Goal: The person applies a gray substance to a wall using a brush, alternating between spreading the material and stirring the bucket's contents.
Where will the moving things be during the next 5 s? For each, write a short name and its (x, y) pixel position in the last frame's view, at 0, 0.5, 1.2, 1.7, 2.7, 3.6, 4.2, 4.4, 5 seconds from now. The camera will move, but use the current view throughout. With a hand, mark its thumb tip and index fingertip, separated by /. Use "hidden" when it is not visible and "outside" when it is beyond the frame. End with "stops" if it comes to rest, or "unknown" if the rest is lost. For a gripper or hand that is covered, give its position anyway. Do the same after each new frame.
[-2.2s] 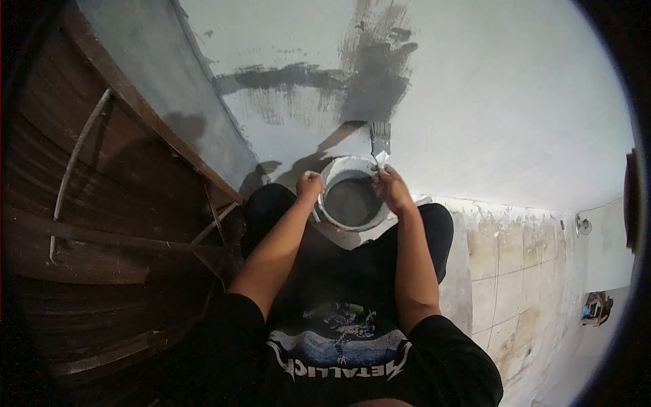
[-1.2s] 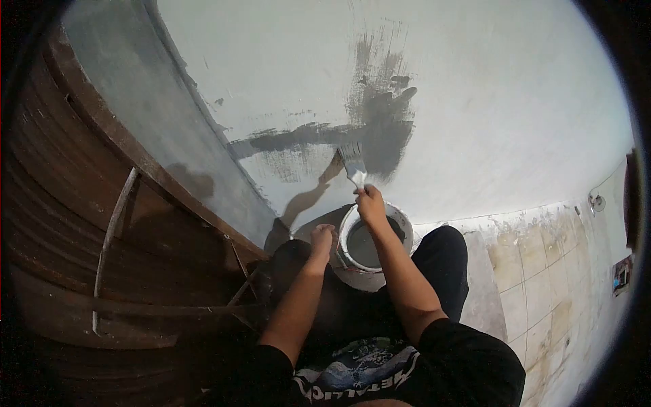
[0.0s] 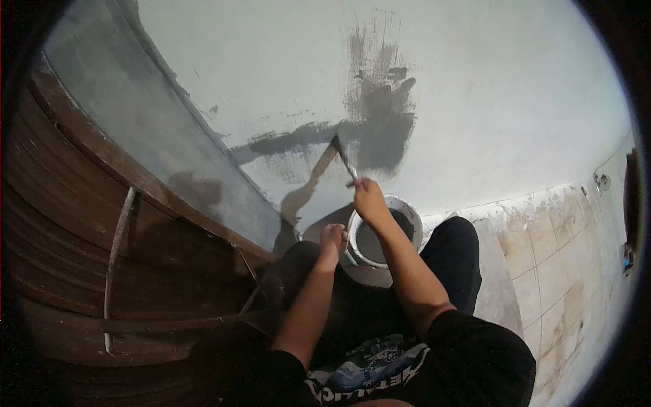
paintbrush with white handle: (347, 163) (373, 150) (365, 148) (359, 140) (362, 181) (381, 240) stops
left hand: (341, 225)/(341, 226) (341, 224)/(342, 225) (342, 227)/(343, 229) (346, 227)/(348, 228) (343, 223)/(345, 224) (352, 229)/(353, 233) stops
right hand: (359, 181)/(354, 186) (384, 178)/(384, 172) (376, 175)/(374, 163) (374, 165)/(370, 154) (368, 203)/(367, 189) (383, 236)/(389, 234) stops

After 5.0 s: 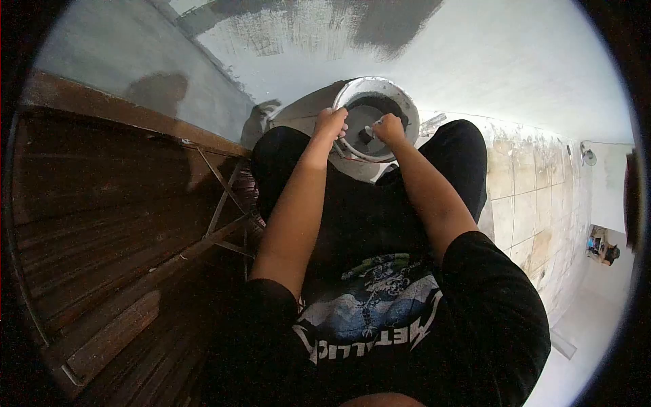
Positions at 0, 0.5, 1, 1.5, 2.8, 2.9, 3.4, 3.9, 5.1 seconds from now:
paintbrush with white handle: (370, 130) (371, 129) (381, 122) (396, 86) (319, 25) (319, 20) (324, 15) (311, 22) (292, 59)
left hand: (345, 113)/(345, 116) (345, 112)/(345, 117) (343, 112)/(342, 116) (361, 116)/(364, 123) (328, 43)/(330, 43) (328, 36)/(332, 37) (329, 31)/(332, 35) (318, 38)/(320, 42) (292, 77)/(295, 77)
right hand: (375, 125)/(382, 125) (376, 122)/(383, 123) (401, 112)/(401, 118) (421, 127)/(413, 125) (388, 131)/(385, 136) (386, 132)/(384, 137) (386, 136)/(385, 139) (385, 139)/(383, 141) (381, 142)/(377, 143)

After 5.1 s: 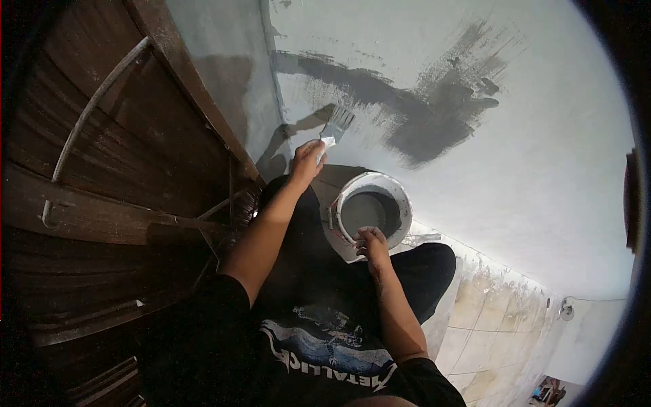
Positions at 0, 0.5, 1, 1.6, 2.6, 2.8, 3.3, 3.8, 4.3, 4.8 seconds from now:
paintbrush with white handle: (333, 133) (336, 116) (331, 121) (327, 134) (341, 134) (347, 133) (364, 171) (361, 185) (386, 212) (364, 221)
left hand: (325, 147)/(327, 148) (328, 136)/(324, 119) (322, 140)/(320, 128) (317, 146)/(314, 135) (333, 151)/(330, 141) (336, 153)/(334, 136) (357, 178)/(351, 173) (364, 205)/(357, 185) (335, 186)/(334, 188) (341, 205)/(332, 205)
right hand: (364, 230)/(360, 230) (363, 231)/(361, 231) (362, 231)/(361, 232) (365, 232)/(363, 232) (359, 235)/(360, 234) (359, 236)/(360, 236) (367, 230)/(362, 233) (350, 202)/(348, 206) (389, 221)/(392, 225) (369, 220)/(378, 223)

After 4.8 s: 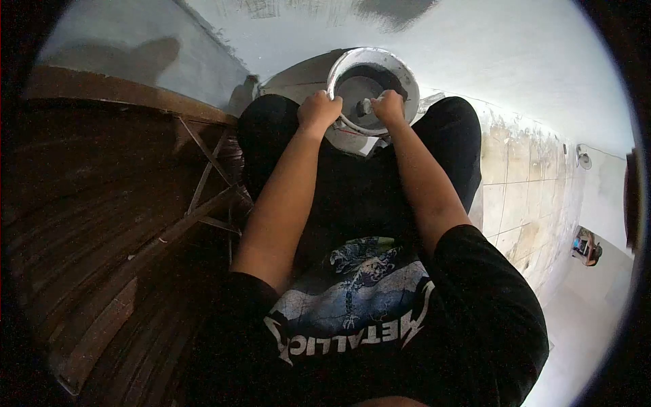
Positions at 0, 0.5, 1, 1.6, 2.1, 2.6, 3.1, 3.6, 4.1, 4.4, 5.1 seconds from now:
paintbrush with white handle: (367, 105) (366, 106) (365, 108) (381, 90) (400, 84) (378, 59) (355, 26) (356, 31) (367, 18) (363, 22) outside
left hand: (336, 99)/(326, 103) (339, 91)/(330, 96) (340, 91)/(330, 95) (335, 86)/(326, 88) (324, 80)/(316, 83) (321, 80)/(317, 82) (317, 80)/(317, 83) (320, 80)/(321, 84) (320, 81)/(324, 86) stops
right hand: (373, 101)/(383, 101) (371, 99)/(381, 99) (369, 102)/(378, 103) (400, 82)/(401, 86) (418, 96)/(416, 101) (382, 73)/(373, 79) (360, 43)/(354, 58) (359, 49)/(353, 62) (369, 34)/(361, 45) (366, 36)/(362, 51) (377, 23)/(368, 35)

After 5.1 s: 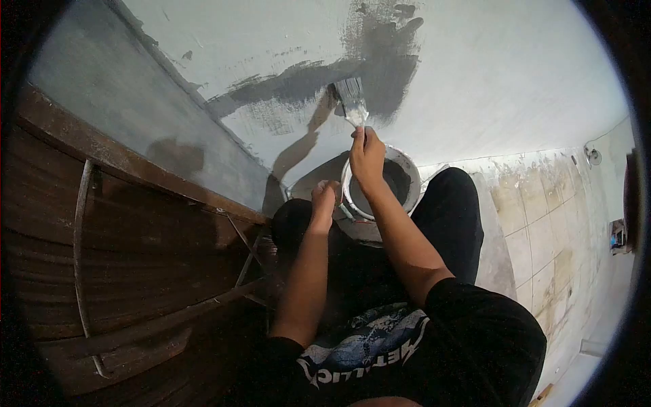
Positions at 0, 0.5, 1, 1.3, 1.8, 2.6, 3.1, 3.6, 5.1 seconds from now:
paintbrush with white handle: (355, 109) (355, 111) (378, 105) (378, 107) (385, 87) (383, 83) (386, 83) (380, 103) (351, 140)
right hand: (362, 130)/(359, 140) (359, 130)/(358, 141) (380, 123)/(376, 130) (383, 124)/(379, 132) (390, 114)/(391, 114) (395, 117)/(391, 97) (400, 114)/(397, 97) (390, 129)/(389, 117) (353, 162)/(362, 149)

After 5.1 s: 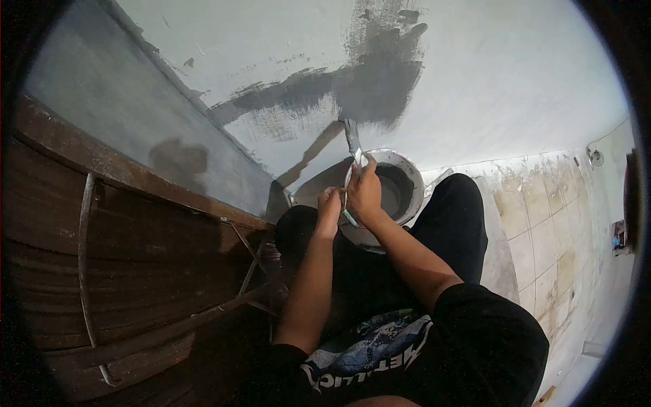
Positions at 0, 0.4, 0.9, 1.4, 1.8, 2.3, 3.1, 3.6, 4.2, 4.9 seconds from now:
paintbrush with white handle: (355, 148) (348, 135) (350, 141) (357, 128) (350, 142) (351, 134) (353, 142) (352, 141) (352, 136) (344, 136)
right hand: (357, 170)/(365, 156) (353, 155)/(355, 151) (356, 157)/(356, 164) (360, 150)/(356, 156) (357, 157)/(357, 165) (357, 155)/(357, 153) (360, 157)/(360, 160) (358, 155)/(351, 166) (357, 153)/(348, 163) (349, 151)/(335, 157)

